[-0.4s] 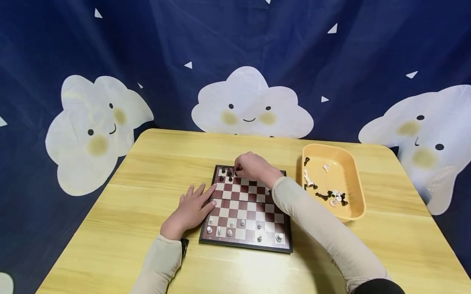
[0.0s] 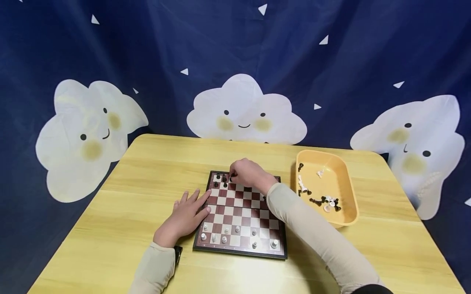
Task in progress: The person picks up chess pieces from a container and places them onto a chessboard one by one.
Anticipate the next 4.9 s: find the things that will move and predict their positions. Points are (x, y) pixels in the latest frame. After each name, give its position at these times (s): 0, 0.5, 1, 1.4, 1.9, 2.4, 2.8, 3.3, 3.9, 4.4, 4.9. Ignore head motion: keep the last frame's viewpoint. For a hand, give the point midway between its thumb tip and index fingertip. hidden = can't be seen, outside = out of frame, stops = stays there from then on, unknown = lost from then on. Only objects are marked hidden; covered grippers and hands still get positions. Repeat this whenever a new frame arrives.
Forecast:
tall black chess piece: (316, 202) (316, 202) (316, 202) (316, 202) (316, 202) (316, 202) (314, 200) (313, 197) (312, 191) (314, 177) (313, 175)
right hand: (230, 179) (231, 179) (259, 165) (306, 157) (313, 177) (314, 193) (311, 197) (313, 197) (314, 186) (313, 172) (318, 171)

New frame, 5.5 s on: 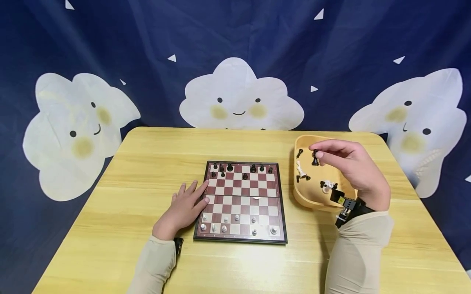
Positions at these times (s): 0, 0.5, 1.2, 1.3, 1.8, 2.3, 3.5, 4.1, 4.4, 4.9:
tall black chess piece: (315, 158) (327, 155) (330, 155) (330, 155) (327, 157) (323, 157) (310, 157) (302, 156) (300, 155) (306, 153)
right hand: (316, 153) (324, 148) (326, 147) (326, 147) (321, 148) (319, 149) (309, 151) (304, 153) (303, 153) (308, 149)

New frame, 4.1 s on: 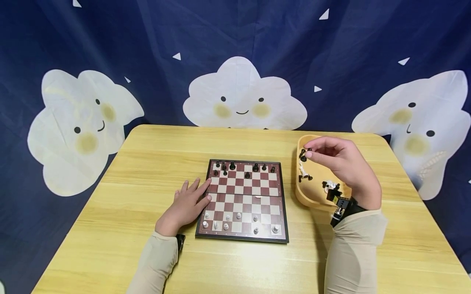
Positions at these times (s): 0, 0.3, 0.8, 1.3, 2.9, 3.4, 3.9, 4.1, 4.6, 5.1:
right hand: (307, 153) (306, 153) (311, 149) (315, 147) (308, 150) (308, 147) (304, 148) stops

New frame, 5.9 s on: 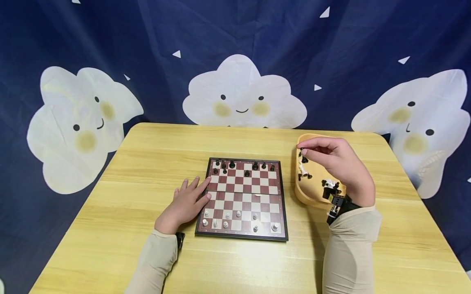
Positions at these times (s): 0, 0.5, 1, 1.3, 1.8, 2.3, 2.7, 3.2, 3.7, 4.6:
tall black chess piece: (304, 156) (299, 153) (288, 152) (279, 155) (267, 158) (259, 161) (254, 162) (252, 162) (248, 162) (245, 160)
right hand: (301, 150) (296, 146) (285, 147) (276, 149) (265, 153) (255, 156) (250, 157) (248, 156) (245, 158) (244, 157)

